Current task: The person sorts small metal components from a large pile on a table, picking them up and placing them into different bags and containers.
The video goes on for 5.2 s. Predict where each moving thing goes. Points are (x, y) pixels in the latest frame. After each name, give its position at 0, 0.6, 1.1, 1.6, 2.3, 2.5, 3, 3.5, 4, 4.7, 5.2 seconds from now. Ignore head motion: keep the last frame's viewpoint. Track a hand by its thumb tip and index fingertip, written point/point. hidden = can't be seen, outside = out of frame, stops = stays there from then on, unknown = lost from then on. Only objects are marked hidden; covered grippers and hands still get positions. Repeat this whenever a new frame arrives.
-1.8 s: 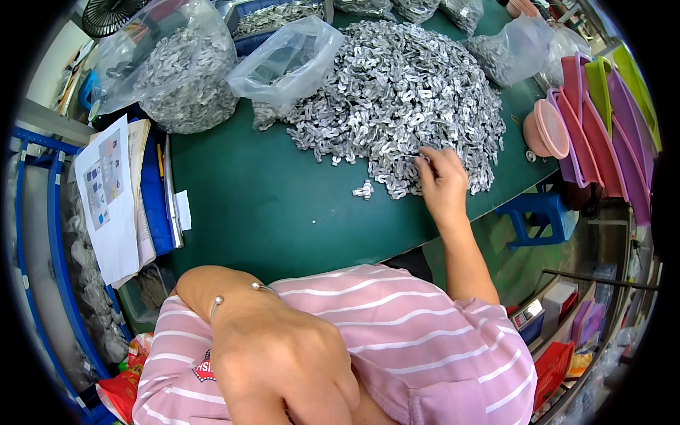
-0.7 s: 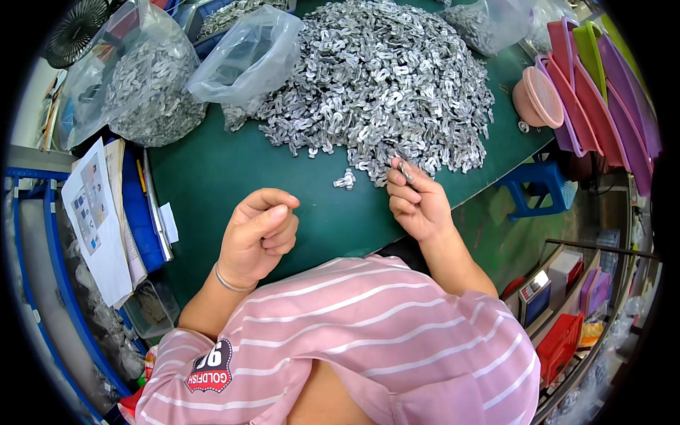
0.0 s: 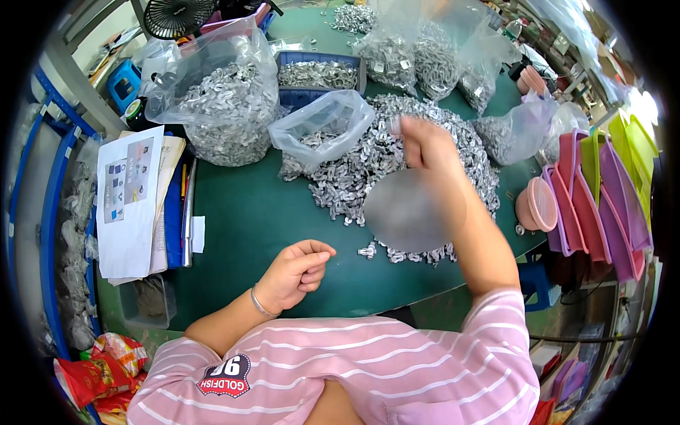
small silver metal clip: hidden hidden (397, 237) (402, 251) (367, 266) (366, 267) (353, 270) (355, 259) hidden hidden hidden
handful of silver metal clips: hidden hidden hidden hidden (327, 267) (325, 266) (326, 268) (321, 266) (311, 259) stops
left hand: (326, 255)/(332, 255) (322, 255)/(329, 255) (324, 255)/(330, 255) (326, 256)/(332, 257) (351, 271)/(352, 268) (350, 269)/(352, 266) (349, 269)/(353, 270) (346, 268)/(346, 262) (337, 259)/(335, 256) stops
right hand: (404, 120)/(394, 121) (419, 192)/(418, 194) (397, 242)/(403, 236) (404, 241)/(397, 235) (362, 269)/(375, 250) (361, 270)/(371, 253) (359, 270)/(364, 257) (358, 268)/(369, 242) (427, 238)/(430, 226) (381, 248)/(382, 244) (389, 242)/(381, 237)

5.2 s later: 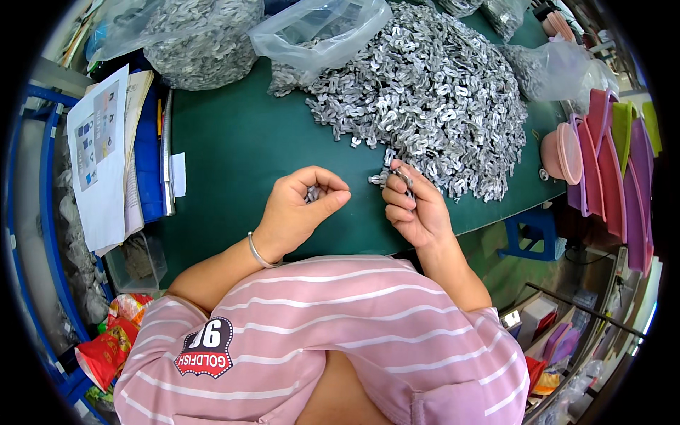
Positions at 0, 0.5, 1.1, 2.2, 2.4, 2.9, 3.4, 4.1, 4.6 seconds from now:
handful of silver metal clips: (312, 194) (312, 194) (313, 195) (329, 200) (312, 166) hidden hidden hidden hidden
left hand: (346, 195)/(343, 191) (345, 196)/(342, 191) (345, 196)/(342, 192) (336, 167)/(350, 181) (319, 131)/(329, 146) outside outside (325, 114)/(323, 107) (345, 174)/(353, 173)
right hand: (407, 170)/(397, 163) (411, 163)/(404, 162) (378, 192)/(381, 185) (351, 183)/(341, 181) (386, 172)/(375, 166) (387, 180)/(383, 174) (381, 182)/(380, 177) (358, 188)/(360, 182) (361, 187)/(372, 171)

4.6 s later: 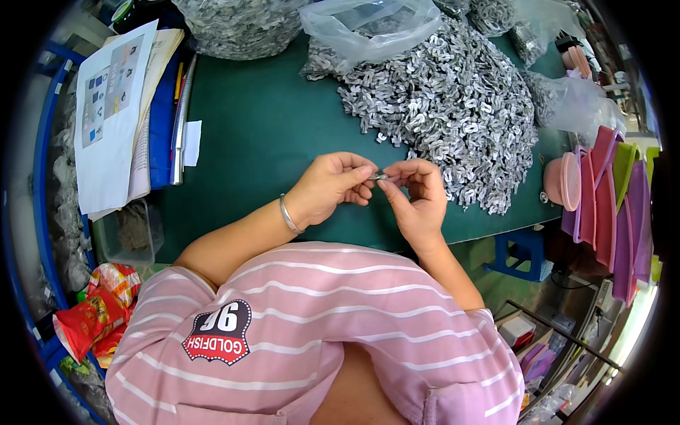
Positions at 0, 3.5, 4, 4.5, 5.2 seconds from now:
right hand: (382, 183)/(396, 168) (477, 153)/(468, 170) (427, 157)/(437, 146) (432, 157)/(420, 151) (436, 135)/(440, 120)

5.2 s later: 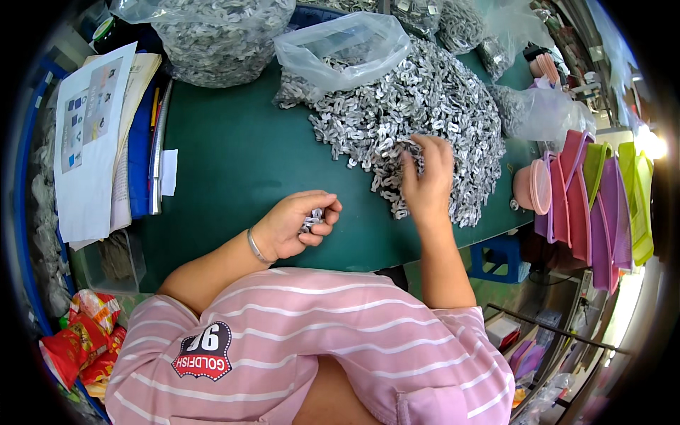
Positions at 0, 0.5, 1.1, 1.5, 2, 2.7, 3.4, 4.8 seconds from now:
handful of silver metal clips: (311, 221) (307, 212) (308, 212) (312, 217) (312, 218) (306, 207) hidden hidden
small silver metal clip: hidden (407, 160) (417, 165) (365, 189) (359, 198) hidden hidden hidden
left hand: (327, 192)/(335, 208) (320, 185)/(327, 197) (320, 184)/(327, 196) (332, 192)/(332, 197) (332, 192)/(334, 198) (318, 179)/(327, 186) (386, 56)/(407, 44) (334, 165)/(336, 152)
right hand: (405, 157)/(409, 143) (414, 159)/(418, 150) (414, 170)/(412, 148) (355, 188)/(358, 182) (357, 191)/(356, 186) (423, 15)/(419, 3) (397, 177)/(413, 157) (334, 212)/(349, 181)

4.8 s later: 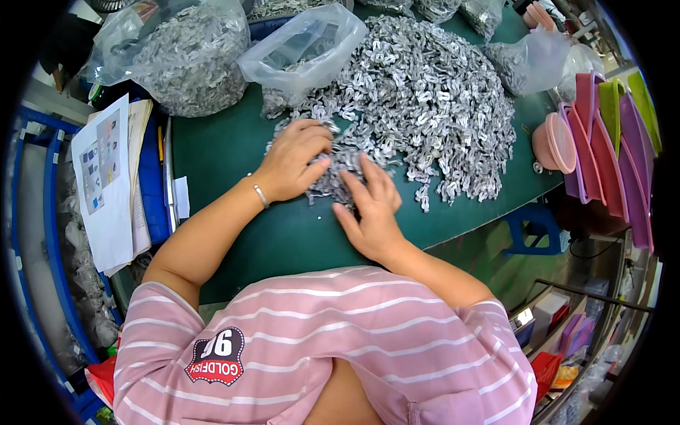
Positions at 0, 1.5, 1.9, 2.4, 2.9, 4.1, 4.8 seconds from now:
small heap of silver metal clips: (324, 165) (278, 159) stops
left hand: (327, 162)/(327, 149) (331, 208)/(329, 195) (325, 191)/(337, 198) (317, 195)/(321, 197) (344, 210)/(342, 208) (334, 206)/(334, 199) (319, 206)/(327, 200)
right hand: (338, 208)/(346, 174) (351, 204)/(351, 200) (342, 212)/(351, 192) (368, 188)/(369, 181) (356, 201)/(358, 193) (364, 194)/(365, 188) (364, 190)/(362, 184)

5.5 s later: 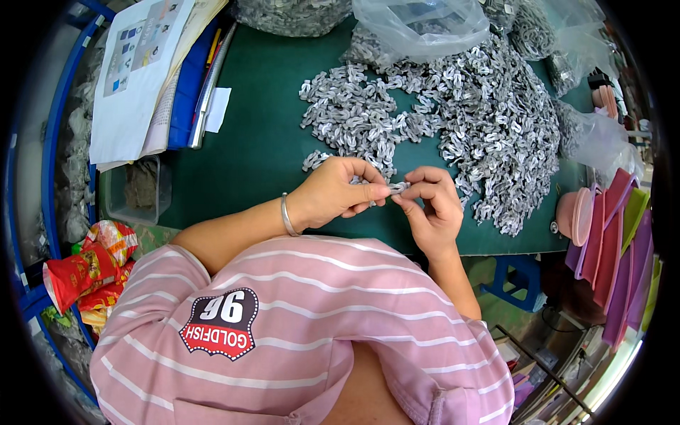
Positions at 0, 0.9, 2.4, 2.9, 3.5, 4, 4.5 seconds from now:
small silver metal clip: hidden hidden (397, 158) (390, 170) (366, 159) hidden hidden
left hand: (385, 189)/(384, 189) (376, 181)/(373, 179) outside (385, 172)/(386, 161) (364, 163)/(367, 156) (380, 168)/(380, 166) (349, 147)/(367, 139)
right hand: (397, 197)/(407, 192) (395, 185)/(399, 178) (397, 163)/(405, 158) (397, 176)/(398, 164) (405, 157)/(409, 155) (400, 174)/(406, 170) (397, 165)/(398, 156)

